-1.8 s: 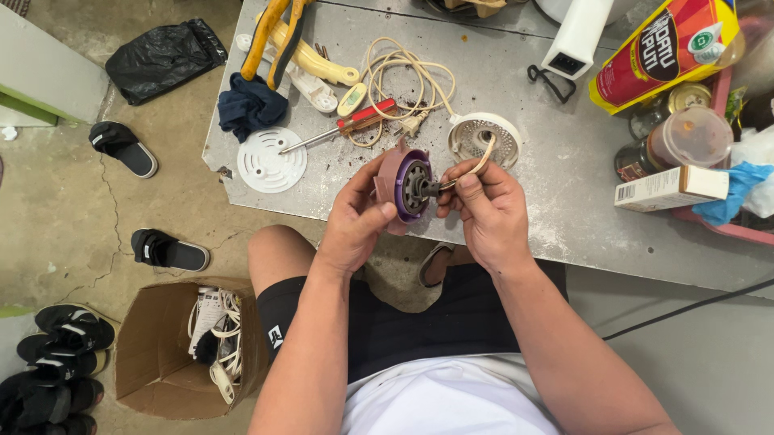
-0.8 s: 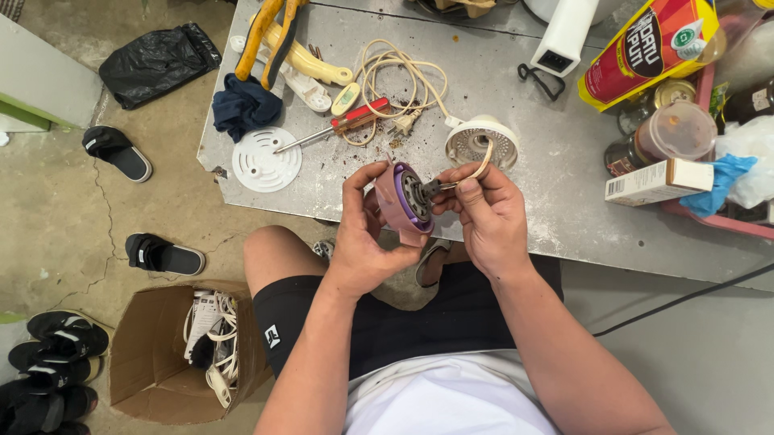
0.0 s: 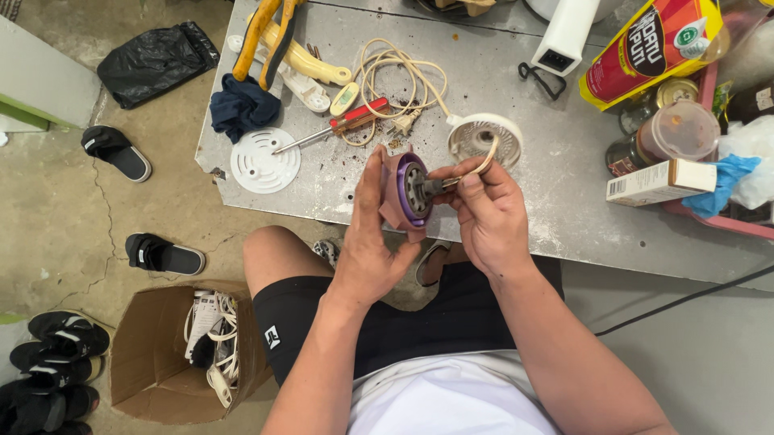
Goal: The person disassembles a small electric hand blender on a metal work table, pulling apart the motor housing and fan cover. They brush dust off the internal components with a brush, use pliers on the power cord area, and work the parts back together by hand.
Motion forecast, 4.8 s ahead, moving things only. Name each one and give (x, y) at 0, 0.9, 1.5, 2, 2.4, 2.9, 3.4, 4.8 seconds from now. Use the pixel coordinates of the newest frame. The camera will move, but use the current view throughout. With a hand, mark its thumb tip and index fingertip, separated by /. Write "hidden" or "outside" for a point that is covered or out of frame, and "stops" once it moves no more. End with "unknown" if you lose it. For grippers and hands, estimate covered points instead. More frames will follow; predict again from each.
purple and pink motor housing: (408, 191) (406, 184) (403, 178) (408, 168) (406, 166) (381, 158) stops
left hand: (421, 231)/(373, 154) (414, 220)/(381, 149) (402, 207)/(368, 146) (399, 190)/(368, 139) (389, 190)/(375, 159) (335, 192)/(324, 174) (45, 221)/(56, 222) (178, 276)/(173, 236)
right hand: (469, 176)/(458, 172) (463, 176)/(454, 173) (452, 175)/(437, 157) (458, 167)/(444, 148) (442, 182)/(441, 192) (353, 199)/(347, 191) (10, 244)/outside (148, 182)/(174, 117)

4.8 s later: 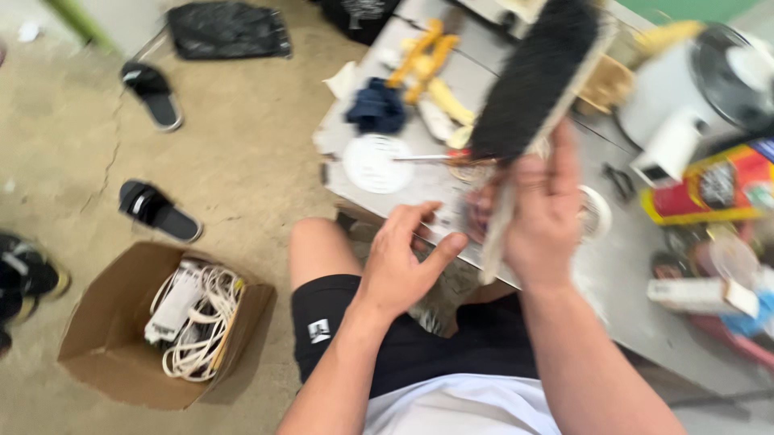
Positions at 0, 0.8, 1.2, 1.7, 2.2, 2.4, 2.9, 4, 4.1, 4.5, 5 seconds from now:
purple and pink motor housing: (481, 214) (560, 223) (587, 206) (585, 220) (567, 213) (542, 224) (565, 235) (510, 217) (515, 214) (531, 199) (521, 205)
cream hand brush with black bristles: (532, 109) (620, 198) (647, 194) (630, 174) (637, 145) (574, 183) (613, 157) (592, 187) (600, 185) (588, 189) (646, 171)
left hand: (459, 248)/(436, 208) (538, 260)/(529, 197) (572, 242)/(554, 178) (570, 246)/(571, 187) (551, 239)/(537, 185) (542, 239)/(522, 185) (560, 257)/(540, 206) (491, 199)/(475, 194) (495, 201)/(481, 199) (513, 200)/(500, 190) (503, 181)/(494, 151)
right hand: (527, 161)/(551, 115) (608, 243)/(643, 203) (632, 255)/(683, 210) (627, 233)/(672, 170) (627, 218)/(671, 146) (581, 233)/(603, 167) (606, 223)/(656, 155) (575, 242)/(620, 185) (581, 242)/(626, 187) (581, 246)/(625, 184) (628, 251)/(677, 189)

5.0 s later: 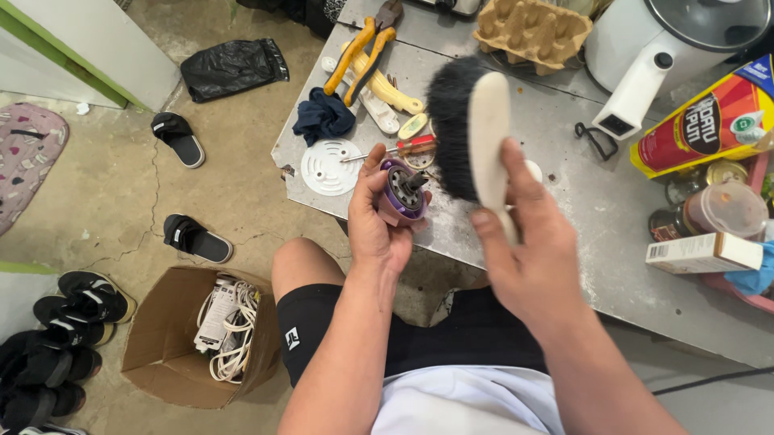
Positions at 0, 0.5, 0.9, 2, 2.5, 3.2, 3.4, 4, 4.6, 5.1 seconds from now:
purple and pink motor housing: (403, 192) (400, 189) (390, 194) (406, 198) (426, 217) (394, 210) (403, 202) (408, 191) (412, 203) (429, 198)
cream hand brush with black bristles: (478, 145) (428, 148) (418, 164) (476, 152) (425, 146) (410, 189) (415, 107) (461, 184) (429, 129) (510, 126)
left hand: (382, 173)/(383, 145) (362, 169)/(382, 134) (353, 179)/(375, 142) (367, 192)/(378, 168) (397, 193)/(397, 154) (367, 189)/(374, 147) (384, 192)/(380, 149) (375, 172)/(397, 140) (413, 215)/(393, 153) (399, 187)/(404, 158)
right hand: (480, 222)/(507, 157) (450, 205)/(449, 130) (442, 225)/(437, 147) (480, 216)/(507, 150) (453, 204)/(457, 123) (443, 224)/(440, 138) (444, 191)/(459, 106) (484, 253)/(495, 179) (449, 192)/(460, 110) (490, 192)/(536, 131)

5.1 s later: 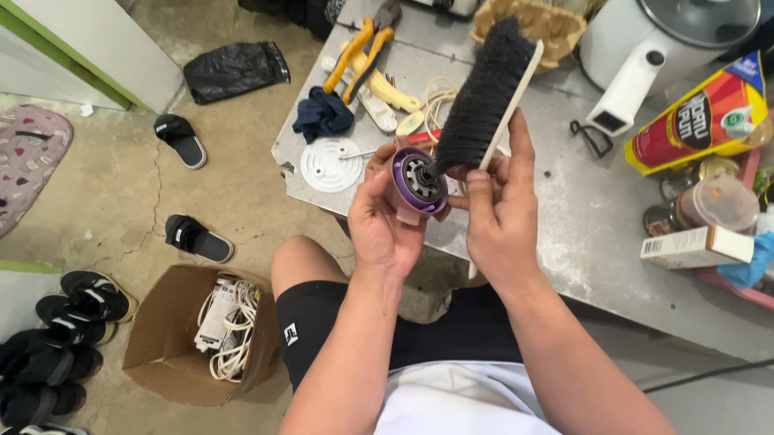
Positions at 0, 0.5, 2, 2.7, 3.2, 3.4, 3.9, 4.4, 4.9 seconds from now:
purple and pink motor housing: (417, 182) (413, 172) (423, 189) (402, 175) (426, 183) (425, 179) (421, 165) (419, 162) (402, 158)
cream hand brush with black bristles: (493, 111) (491, 98) (477, 127) (442, 147) (507, 129) (523, 123) (481, 116) (436, 117) (450, 71)
left hand: (387, 172)/(393, 144) (432, 200)/(392, 138) (403, 169)/(408, 148) (404, 177)/(397, 140) (416, 186)/(411, 143) (415, 184)/(417, 150) (419, 175)/(413, 143) (415, 165)/(411, 144) (394, 162)/(396, 147)
right hand: (475, 176)/(519, 115) (487, 165)/(522, 100) (486, 190)/(505, 114) (456, 195)/(463, 117) (512, 187)/(532, 116) (521, 191)/(555, 123) (525, 162)/(515, 111) (477, 142)/(444, 98) (493, 126)/(483, 68)

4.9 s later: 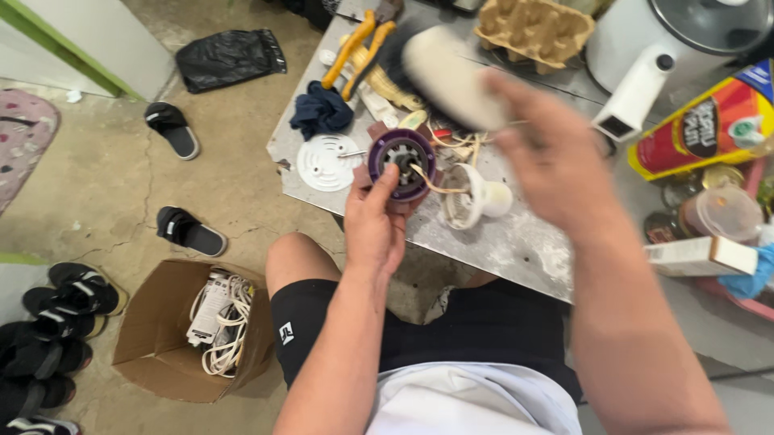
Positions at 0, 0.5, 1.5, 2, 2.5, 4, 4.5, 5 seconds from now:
purple and pink motor housing: (400, 164) (404, 170) (431, 182) (432, 182) (432, 185) (411, 177) (416, 175) (427, 173)
white perforated dome cover: (470, 197) (470, 197) (470, 197) (470, 197) (470, 197) (501, 202) (517, 195) (505, 191)
cream hand brush with black bristles: (453, 82) (555, 190) (571, 209) stops
left hand: (392, 169)/(394, 152) (401, 174)/(383, 152) (441, 211)/(409, 161) (442, 211)/(413, 159) (440, 223)/(411, 174) (419, 202)/(387, 167) (423, 202)/(391, 166) (432, 203)/(399, 162)
right hand: (495, 137)/(487, 78) (581, 240)/(591, 194) (463, 198)/(468, 176) (457, 211)/(462, 170) (454, 215)/(469, 187) (496, 225)/(517, 178) (528, 192)/(535, 181) (518, 192)/(522, 164)

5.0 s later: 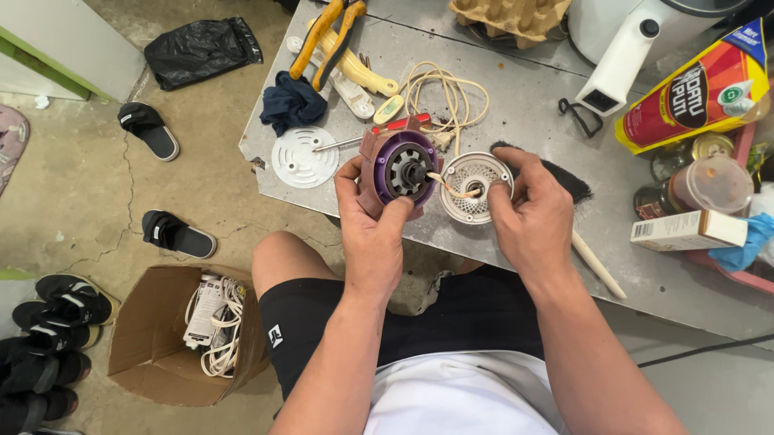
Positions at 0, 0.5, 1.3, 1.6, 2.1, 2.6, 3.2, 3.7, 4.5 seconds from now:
purple and pink motor housing: (400, 169) (412, 168) (439, 176) (443, 177) (449, 181) (445, 182) (438, 189) (435, 192) (434, 186)
white perforated dome cover: (475, 188) (483, 215) stops
left hand: (407, 201)/(371, 158) (418, 199)/(382, 155) (445, 214)/(407, 160) (457, 216)/(415, 157) (466, 231)/(428, 158) (462, 223)/(415, 141) (409, 194)/(441, 178) (391, 183)/(438, 170) (427, 201)/(421, 135)
right hand: (498, 183)/(501, 152) (494, 189)/(518, 153) (455, 197)/(475, 166) (464, 197)/(480, 168) (487, 181)/(484, 171) (478, 169)/(477, 172) (475, 173)/(471, 188) (470, 183)/(469, 197) (482, 183)/(479, 189)

